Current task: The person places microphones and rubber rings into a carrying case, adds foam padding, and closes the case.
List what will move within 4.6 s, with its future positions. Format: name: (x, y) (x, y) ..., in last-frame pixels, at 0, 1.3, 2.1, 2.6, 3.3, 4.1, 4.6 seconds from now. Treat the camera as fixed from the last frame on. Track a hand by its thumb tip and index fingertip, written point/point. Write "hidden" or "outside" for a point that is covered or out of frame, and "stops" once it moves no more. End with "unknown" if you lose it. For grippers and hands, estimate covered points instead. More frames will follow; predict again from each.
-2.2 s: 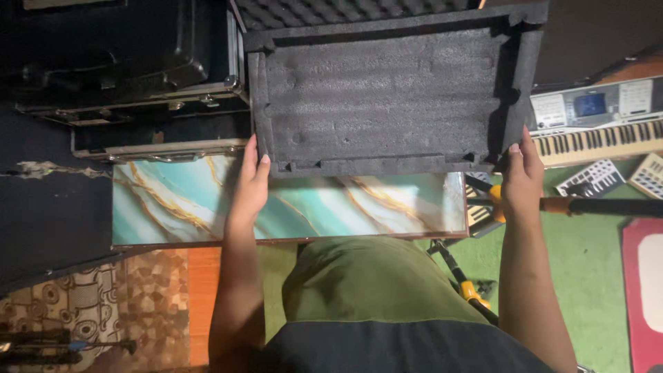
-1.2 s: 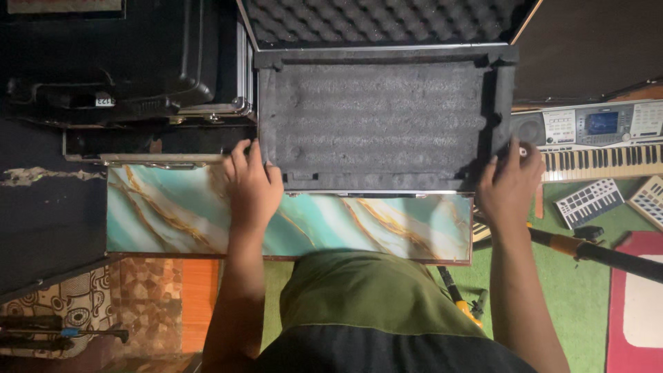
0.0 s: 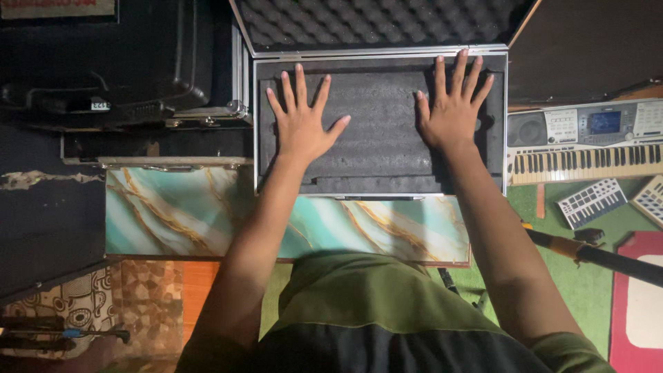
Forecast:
gray foam tray insert: (379, 130) (374, 112) (378, 111) (378, 106) (491, 135) stops
left hand: (345, 117)/(325, 76) (371, 121)/(363, 81) (352, 112)/(338, 72) (351, 108)/(338, 68) (335, 144)/(321, 82) (311, 260)/(311, 211) (428, 297)/(452, 261)
right hand: (419, 94)/(443, 57) (388, 113)/(417, 72) (392, 112)/(421, 69) (392, 107)/(421, 63) (459, 134)/(474, 87) (513, 315)/(548, 277) outside

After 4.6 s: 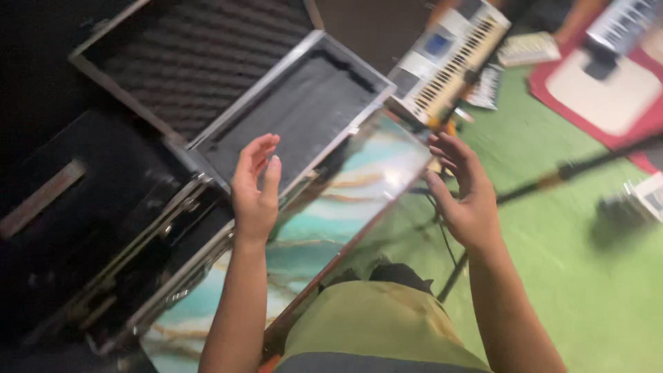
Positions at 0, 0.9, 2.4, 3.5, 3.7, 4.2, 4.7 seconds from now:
left hand: (277, 161)/(271, 139) (621, 352)/(640, 319) outside outside outside outside outside
right hand: (431, 179)/(444, 139) outside outside outside outside outside outside

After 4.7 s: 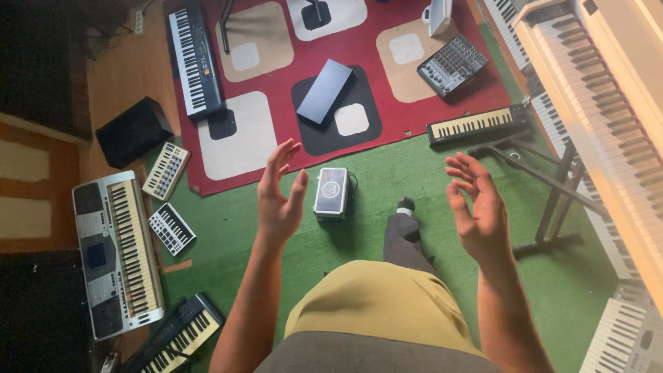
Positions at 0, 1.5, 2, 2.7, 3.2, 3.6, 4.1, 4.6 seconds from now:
left hand: (305, 174)/(290, 143) outside outside outside outside outside (269, 83)/(267, 89) (284, 104)/(283, 112)
right hand: (451, 191)/(459, 158) outside outside outside outside outside (305, 14)/(305, 13) (324, 60)/(328, 59)

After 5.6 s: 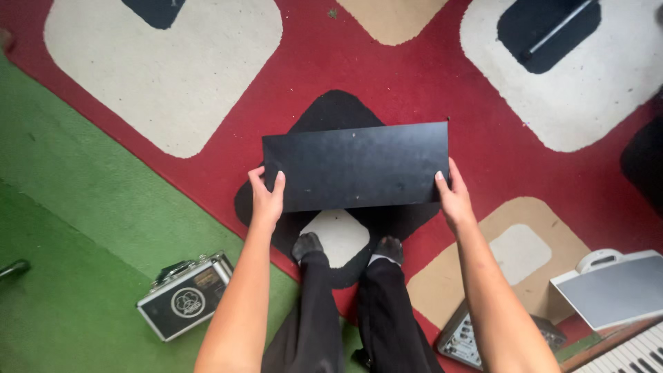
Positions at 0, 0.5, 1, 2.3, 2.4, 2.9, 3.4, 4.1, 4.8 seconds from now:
flat black rectangular device: (356, 167) (349, 297) outside outside outside outside outside outside outside
left hand: (282, 177)/(267, 171) (194, 343)/(158, 291) outside outside outside outside outside outside outside
right hand: (438, 174)/(444, 157) (522, 330)/(527, 275) outside unknown

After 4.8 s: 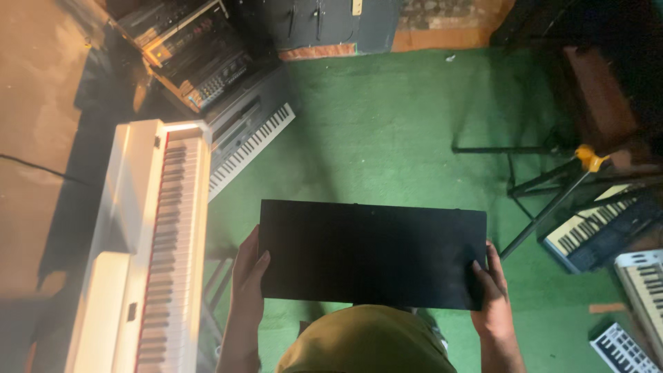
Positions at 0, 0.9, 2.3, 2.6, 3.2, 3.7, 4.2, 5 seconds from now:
flat black rectangular device: (373, 255) (381, 128) outside outside outside outside outside outside
left hand: (268, 256)/(261, 226) (286, 126)/(282, 109) outside outside outside outside outside outside
right hand: (478, 266)/(482, 241) (478, 134)/(484, 118) (480, 5)/(490, 5) outside outside outside outside outside

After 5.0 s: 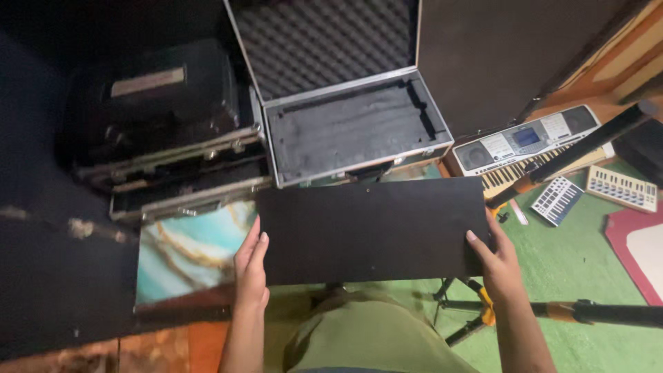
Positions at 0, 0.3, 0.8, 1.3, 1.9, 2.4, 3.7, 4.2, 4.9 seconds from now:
flat black rectangular device: (371, 230) (373, 191) (376, 128) (390, 85) (387, 81) (384, 81) (375, 60) (369, 52) (363, 55)
left hand: (265, 235)/(260, 216) (274, 199)/(266, 183) (291, 144)/(281, 136) (315, 101)/(304, 98) (314, 97)/(303, 93) (312, 95)/(303, 92) (330, 85)/(313, 69) (324, 79)/(309, 62) (310, 89)/(300, 77)
right hand: (471, 235)/(479, 208) (470, 196)/(475, 176) (451, 131)/(460, 115) (450, 86)/(456, 72) (444, 84)/(454, 71) (440, 86)/(450, 71) (415, 69)/(424, 55) (407, 71)/(430, 43) (411, 90)/(414, 61)

